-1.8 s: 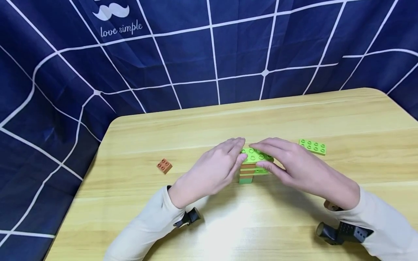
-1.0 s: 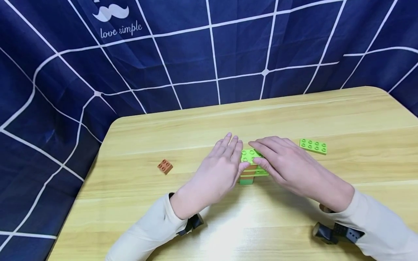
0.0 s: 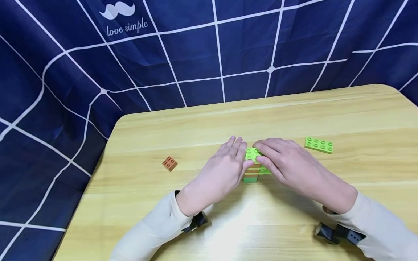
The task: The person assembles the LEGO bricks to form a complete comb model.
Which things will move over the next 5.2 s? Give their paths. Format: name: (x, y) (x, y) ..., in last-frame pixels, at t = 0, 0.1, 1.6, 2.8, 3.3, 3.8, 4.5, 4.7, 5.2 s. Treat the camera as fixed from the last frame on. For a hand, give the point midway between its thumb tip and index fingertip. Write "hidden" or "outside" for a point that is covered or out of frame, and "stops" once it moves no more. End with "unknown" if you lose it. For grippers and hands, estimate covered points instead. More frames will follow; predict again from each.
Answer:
brown 2x2 LEGO brick: (170, 163) (170, 163) (170, 163) (179, 161) (179, 160) (185, 159) (216, 153) (223, 149) (231, 150)

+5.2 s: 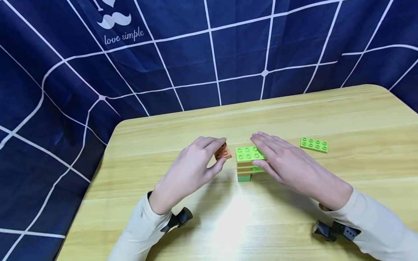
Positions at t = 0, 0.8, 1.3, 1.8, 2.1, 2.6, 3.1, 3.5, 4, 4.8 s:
brown 2x2 LEGO brick: (223, 152) (235, 151) (243, 149) stops
left hand: (232, 151) (245, 148) (251, 152) (250, 155) (251, 156) (248, 151) (249, 151) (249, 151) (249, 156) (247, 152)

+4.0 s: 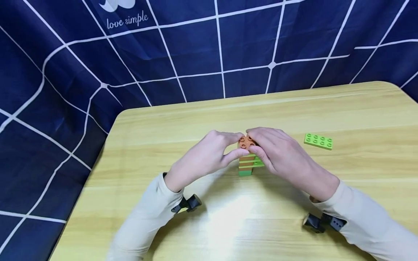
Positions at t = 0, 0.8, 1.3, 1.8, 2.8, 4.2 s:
lime green 2x4 LEGO plate: (318, 141) (318, 141) (320, 141) (317, 144) (315, 140) (301, 128)
right hand: (255, 143) (339, 138) (329, 142) (331, 146) (330, 142) (317, 131)

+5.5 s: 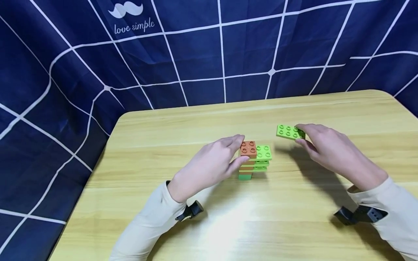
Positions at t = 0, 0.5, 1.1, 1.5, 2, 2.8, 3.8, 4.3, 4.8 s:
lime green 2x4 LEGO plate: (291, 133) (285, 131) (281, 132) (279, 132) (275, 131) (259, 140) (257, 145) stops
left hand: (252, 147) (253, 148) (254, 147) (253, 147) (254, 147) (256, 149) (257, 139) (256, 135) (253, 134)
right hand: (306, 135) (299, 134) (295, 134) (293, 133) (288, 131) (273, 139) (267, 144) (267, 144) (263, 141)

